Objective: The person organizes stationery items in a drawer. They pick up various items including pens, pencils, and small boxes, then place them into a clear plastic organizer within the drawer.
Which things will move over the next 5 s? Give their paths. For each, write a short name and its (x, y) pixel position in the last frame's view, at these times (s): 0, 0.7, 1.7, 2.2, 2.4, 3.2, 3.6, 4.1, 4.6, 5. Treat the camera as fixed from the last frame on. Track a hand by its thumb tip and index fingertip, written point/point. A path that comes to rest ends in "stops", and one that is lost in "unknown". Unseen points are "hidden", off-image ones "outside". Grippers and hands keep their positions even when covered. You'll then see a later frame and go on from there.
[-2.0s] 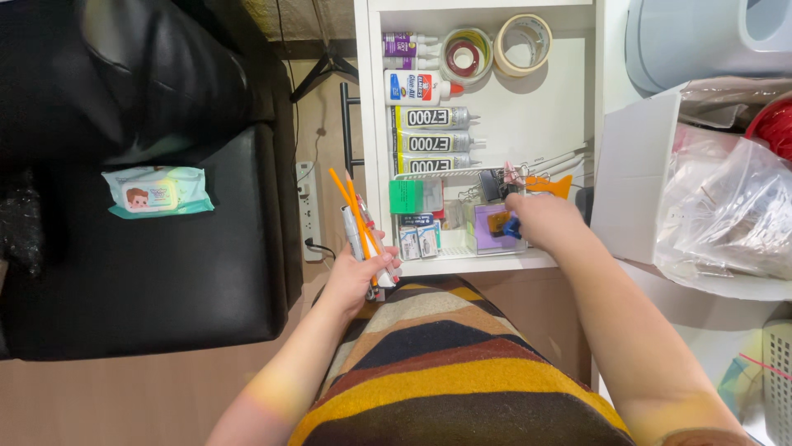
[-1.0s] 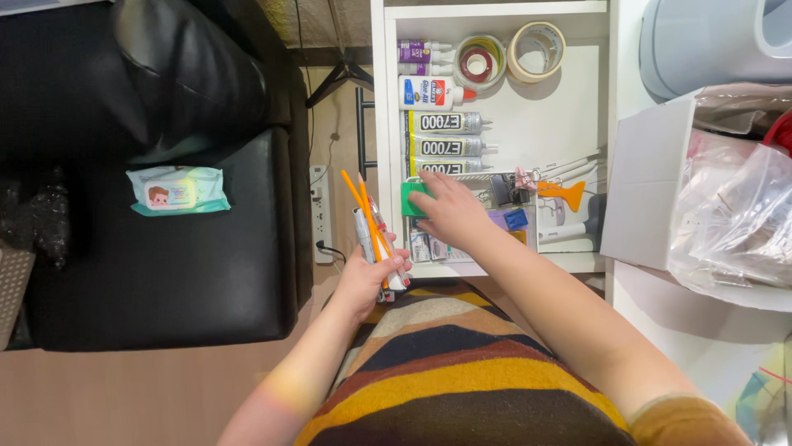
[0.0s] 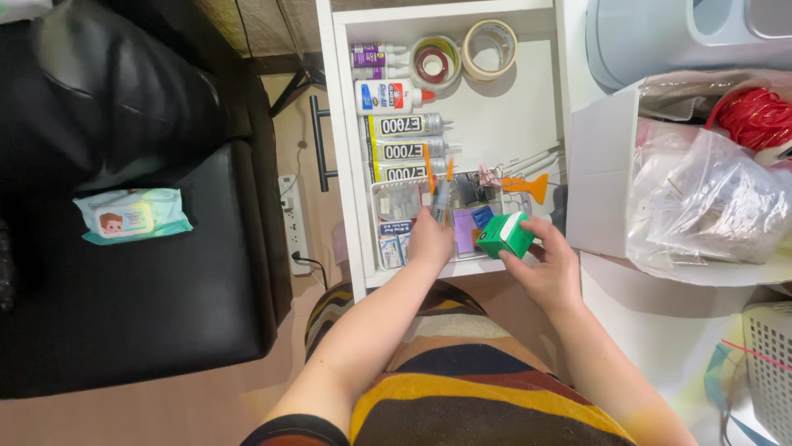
small green box: (505, 235) (510, 242) (501, 246) (503, 246) (506, 249) (510, 245) (511, 240) (517, 238) (511, 239) (494, 205)
pair of orange pencils: (437, 186) (440, 194) (438, 199) (436, 197) (435, 196) (443, 181) (446, 188) (444, 184) (445, 196) (427, 215)
left hand: (450, 230)/(435, 216) (441, 229)/(423, 203) (453, 246)/(427, 217) (455, 232)/(427, 210) (459, 222)/(424, 203) (458, 202)/(435, 185) (461, 202)/(440, 196) (455, 199)/(439, 195) (458, 203)/(445, 195) (451, 219)/(438, 210)
right hand: (502, 254)/(527, 224) (506, 260)/(529, 229) (495, 263)/(513, 234) (497, 264)/(515, 235) (499, 267)/(518, 237) (503, 265)/(521, 235) (504, 261)/(521, 229) (509, 258)/(526, 229) (503, 259)/(517, 230) (492, 229)/(494, 180)

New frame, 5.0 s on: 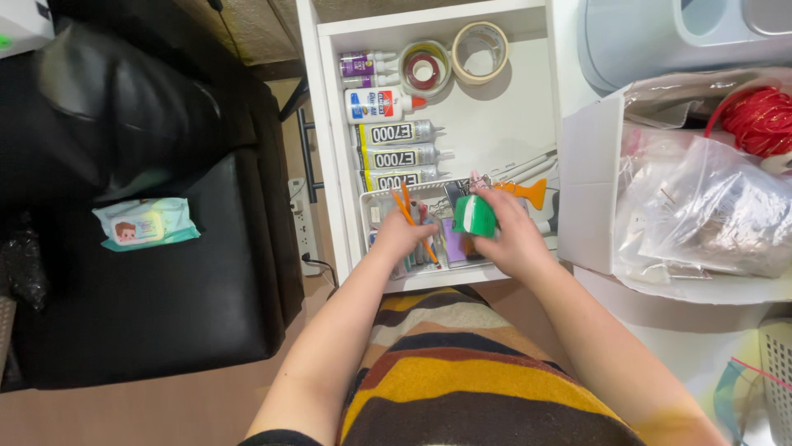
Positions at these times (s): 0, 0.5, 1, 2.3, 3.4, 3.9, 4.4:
small green box: (475, 216) (428, 199) (419, 205) (463, 195) (422, 199) (415, 207) (417, 194)
pair of orange pencils: (413, 224) (400, 232) (398, 234) (425, 217) (413, 225) (404, 230) (400, 234)
bunch of pens and markers: (421, 223) (416, 233) (415, 238) (427, 247) (422, 233) (419, 236) (414, 234)
left hand: (437, 229)/(426, 218) (428, 244)/(422, 229) (426, 244)/(419, 230) (444, 230)/(439, 222) (433, 235)/(426, 229) (425, 237)/(418, 231) (424, 240)/(417, 235)
right hand: (476, 239)/(478, 190) (442, 218)/(423, 179) (434, 217)/(414, 186) (466, 218)/(469, 170) (439, 213)/(419, 182) (428, 212)/(412, 192) (420, 206)/(420, 194)

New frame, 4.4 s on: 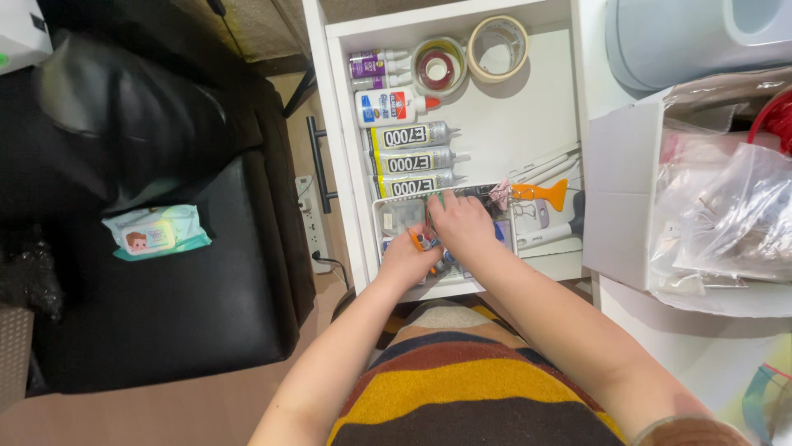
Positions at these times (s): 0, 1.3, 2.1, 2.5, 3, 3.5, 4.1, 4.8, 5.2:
pair of orange pencils: (418, 244) (415, 246) (414, 247) (430, 231) (441, 229) (439, 233) (430, 225) (419, 238) (360, 239)
left hand: (443, 250)/(435, 245) (438, 254)/(433, 246) (436, 252)/(432, 245) (450, 248)/(445, 242) (448, 240)/(430, 221) (433, 231)/(425, 217) (433, 225)/(418, 199) (419, 217)/(420, 220) (380, 232)/(382, 233)
right hand: (437, 214)/(437, 202) (435, 232)/(431, 212) (441, 234)/(428, 210) (468, 210)/(464, 196) (457, 268)/(458, 255) (453, 242)/(456, 224) (437, 229)/(437, 222) (492, 245)/(497, 235) (482, 256)/(489, 253)

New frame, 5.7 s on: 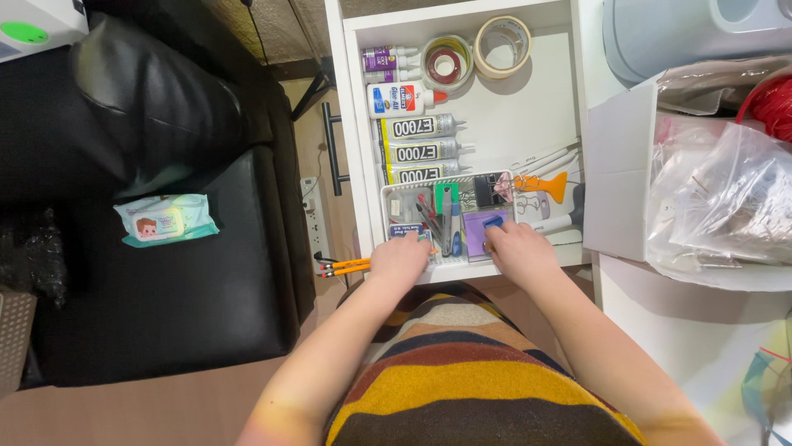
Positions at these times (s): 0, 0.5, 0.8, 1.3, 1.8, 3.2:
pair of orange pencils: (363, 264) (340, 263) (356, 250) (368, 241) (420, 197) (427, 202)
amber binder clip: (489, 247) (446, 257) (460, 246) (508, 232) (437, 246) (499, 221)
left hand: (421, 259)/(422, 251) (399, 255)/(398, 236) (410, 254)/(410, 247) (424, 262)/(417, 260) (428, 213)/(431, 207) (444, 214)/(431, 196)
right hand: (496, 253)/(498, 245) (443, 266)/(447, 251) (460, 257)/(468, 240) (511, 237)/(517, 224) (440, 257)/(446, 249) (508, 233)/(514, 216)

